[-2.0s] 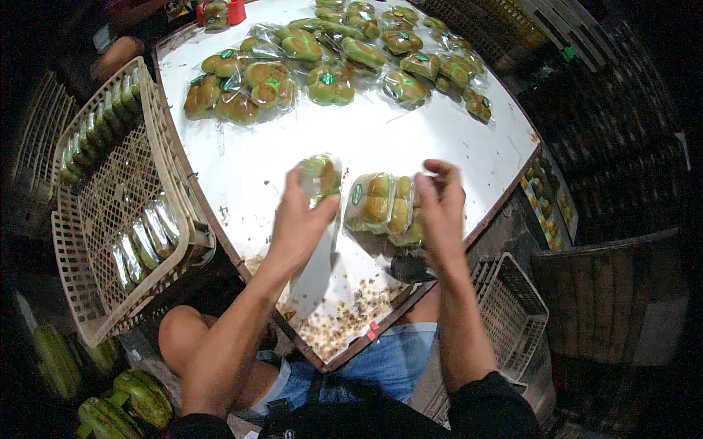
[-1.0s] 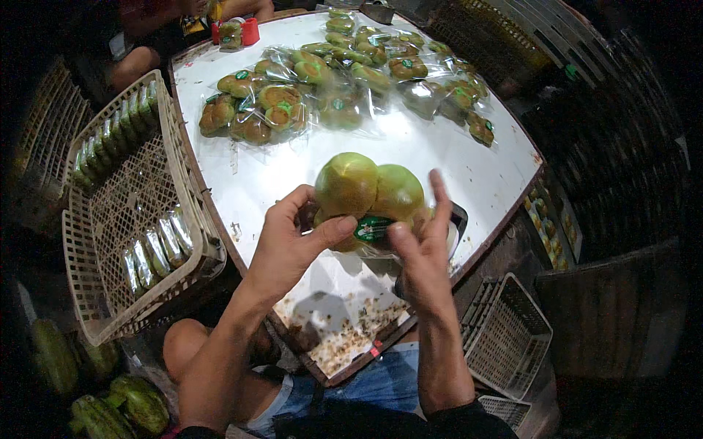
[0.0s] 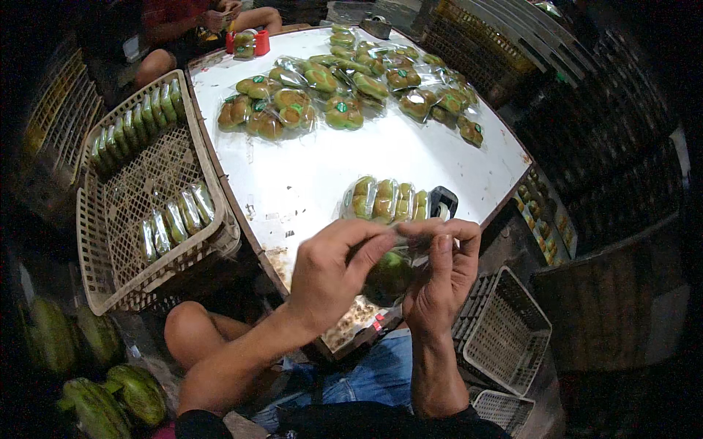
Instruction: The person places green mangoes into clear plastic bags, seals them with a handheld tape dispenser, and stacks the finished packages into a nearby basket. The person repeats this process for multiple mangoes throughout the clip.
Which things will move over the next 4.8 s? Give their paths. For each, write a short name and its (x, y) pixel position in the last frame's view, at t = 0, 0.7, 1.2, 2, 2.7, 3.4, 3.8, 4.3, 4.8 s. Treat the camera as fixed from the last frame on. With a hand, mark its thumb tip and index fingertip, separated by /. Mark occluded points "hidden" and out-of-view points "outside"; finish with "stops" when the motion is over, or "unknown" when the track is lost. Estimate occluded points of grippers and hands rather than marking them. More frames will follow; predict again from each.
clear bag of green buns: (387, 272) (344, 275) (342, 239) (338, 230) (345, 251) (347, 188) stops
clear bag of green buns: (415, 104) (415, 104) (415, 104) (415, 104) (415, 104) (385, 133) (381, 103) (366, 229) (364, 275)
left hand: (389, 246)/(381, 224) (350, 237)/(334, 203) (334, 208)/(313, 214) (329, 196)/(317, 195) (347, 219)/(336, 210) (352, 185)/(330, 186) (307, 152)/(308, 160) (354, 209)/(338, 198) (314, 209)/(325, 224)
right hand: (439, 238)/(440, 228) (362, 266)/(359, 240) (403, 224)/(416, 205) (441, 264)/(438, 273) (354, 239)/(367, 217) (400, 131)/(408, 133) (388, 105)/(413, 98) (406, 221)/(407, 211) (425, 248)/(419, 249)

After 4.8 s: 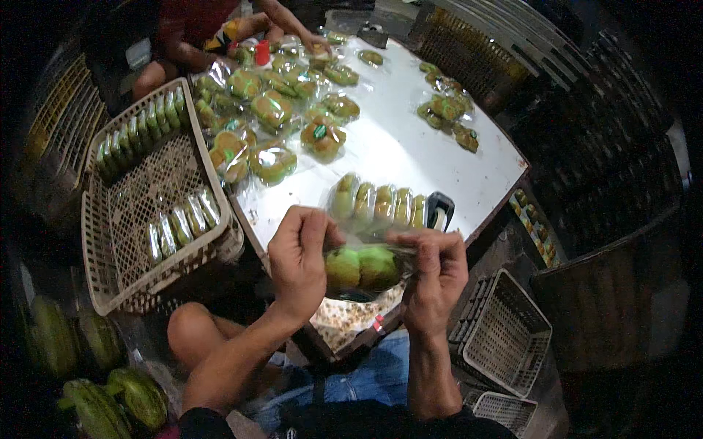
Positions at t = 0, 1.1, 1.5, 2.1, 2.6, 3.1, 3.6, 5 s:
clear bag of green buns: (362, 267) (341, 261) (346, 287) (340, 251) (338, 244) (338, 243) (331, 244) (324, 196)
clear bag of green buns: (322, 137) (322, 137) (322, 137) (322, 137) (322, 137) (322, 137) (322, 137) (348, 250)
left hand: (317, 210)/(327, 224) (367, 247)/(356, 235) (361, 244)/(335, 206) (338, 223)/(316, 232) (332, 220)/(310, 224) (330, 219)/(312, 222) (326, 198)/(315, 191) (303, 200)/(311, 193)
right hand: (420, 245)/(414, 247) (362, 262)/(360, 241) (371, 262)/(374, 239) (397, 237)/(408, 218) (437, 236)/(431, 252) (369, 276)/(366, 280) (347, 231)/(348, 225) (364, 253)/(373, 221)

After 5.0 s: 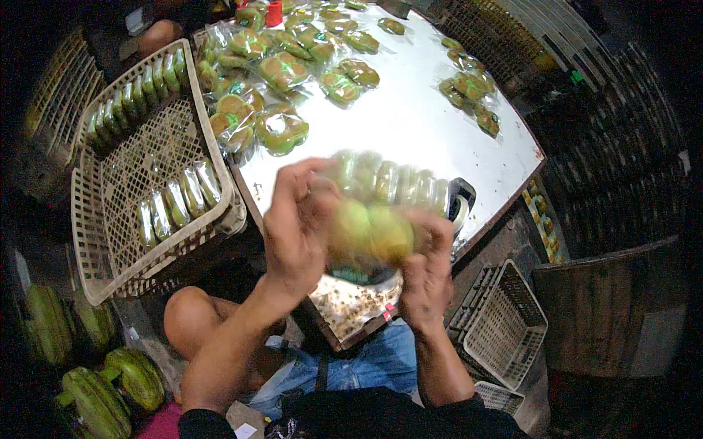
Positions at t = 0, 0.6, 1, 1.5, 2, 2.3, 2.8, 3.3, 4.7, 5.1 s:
clear bag of green buns: (368, 239) (409, 293) (394, 265) (366, 284) (364, 257) (370, 258) (368, 245) (364, 270) hidden (311, 170)
clear bag of green buns: (341, 87) (341, 87) (341, 87) (341, 87) (341, 87) (341, 87) (341, 87) (341, 87) (324, 145) (315, 224)
left hand: (328, 188)/(335, 176) (416, 259)/(385, 226) (378, 224)/(384, 227) (378, 243)/(360, 204) (368, 219)/(346, 227) (365, 218)/(341, 225) (364, 209)/(346, 216) (375, 245)/(361, 242) (260, 150)/(294, 161) (242, 156)/(275, 168)
right hand: (392, 252)/(404, 213) (476, 261)/(463, 261) (385, 283)/(437, 221) (383, 263)/(391, 238) (413, 235)/(422, 219) (452, 248)/(446, 253) (427, 269)/(419, 282) (374, 257)/(379, 222) (358, 164)/(381, 130) (372, 241)/(374, 205)

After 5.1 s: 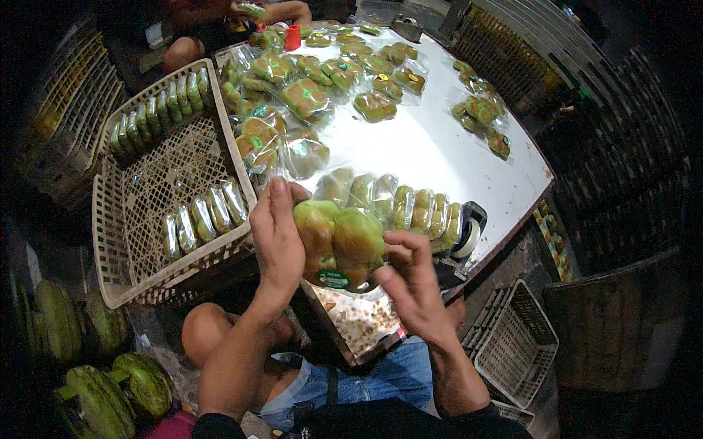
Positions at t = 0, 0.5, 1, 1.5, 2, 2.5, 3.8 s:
clear bag of green buns: (338, 244) (389, 279) (406, 308) (372, 295) (361, 288) (366, 272) (365, 274)
left hand: (274, 179)/(302, 191) (340, 252)/(348, 253) (403, 272)/(365, 230) (399, 284)/(387, 272) (394, 273)/(374, 225) (355, 242)/(334, 243) (361, 248)/(349, 220)
right hand: (390, 261)/(393, 228) (433, 280)/(435, 277) (486, 278)/(473, 273) (387, 292)/(406, 245) (403, 281)/(407, 268) (469, 255)/(473, 247) (382, 263)/(380, 249)

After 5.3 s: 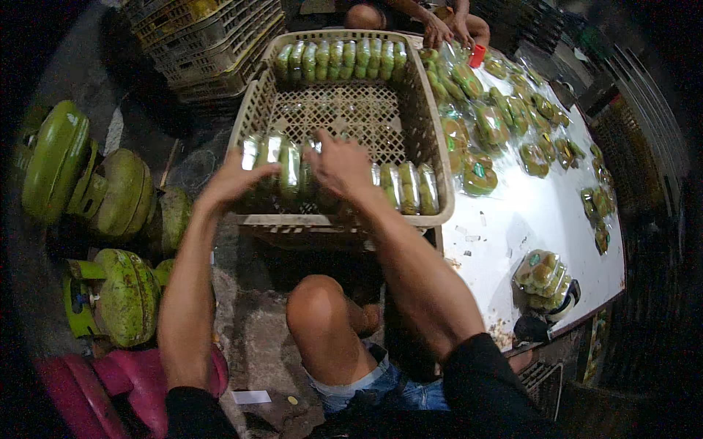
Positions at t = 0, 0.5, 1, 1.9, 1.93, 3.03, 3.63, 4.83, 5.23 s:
clear bag of green buns: (313, 170) (311, 185) stops
clear bag of green buns: (290, 168) (293, 186) stops
clear bag of green buns: (269, 159) (282, 176) (268, 191) (273, 187) stops
clear bag of green buns: (248, 157) (266, 172) (250, 199) (252, 187) stops
clear bag of green buns: (477, 173) (477, 173) (477, 173) (485, 161) (491, 163) (541, 326) (514, 301) (523, 296) (514, 278)
left hand: (276, 164)/(244, 141) (293, 182)/(270, 168) (291, 157)/(282, 164) (442, 165)/(428, 146) (453, 162)/(439, 145) (568, 331)/(571, 301) (531, 289)/(527, 276) (530, 269)/(511, 265) (522, 255)/(511, 252)
right hand: (307, 150)/(317, 128) (326, 116)/(330, 92) (291, 146)/(310, 160) (483, 155)/(508, 163) (488, 164)/(513, 167) (582, 327)/(581, 320) (516, 304)/(532, 285) (567, 314)/(572, 308) (558, 316)/(548, 325)

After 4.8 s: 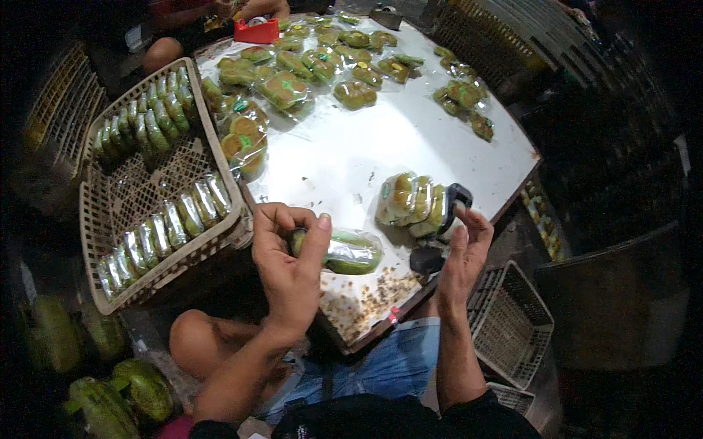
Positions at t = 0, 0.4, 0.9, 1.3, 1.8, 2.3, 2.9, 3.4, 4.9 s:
clear bag of green buns: (341, 250) (353, 228) (363, 240) (372, 237) (383, 185) stops
clear bag of green buns: (355, 94) (355, 94) (355, 94) (355, 94) (355, 94) (353, 93) (392, 233) (390, 284) (371, 228)
left hand: (323, 220)/(293, 230) (345, 201)/(327, 205) (357, 213)/(340, 215) (374, 208)/(362, 197) (395, 181)/(369, 171) (323, 145)/(308, 146) (366, 193)/(367, 199) (362, 213)/(364, 230) (378, 222)/(360, 226)
right hand: (447, 230)/(454, 219) (459, 229)/(455, 242) (394, 245)/(392, 245) (386, 232)/(388, 216) (405, 128)/(409, 129) (352, 89)/(373, 85) (427, 209)/(419, 206) (455, 237)/(446, 232) (393, 213)/(396, 210)

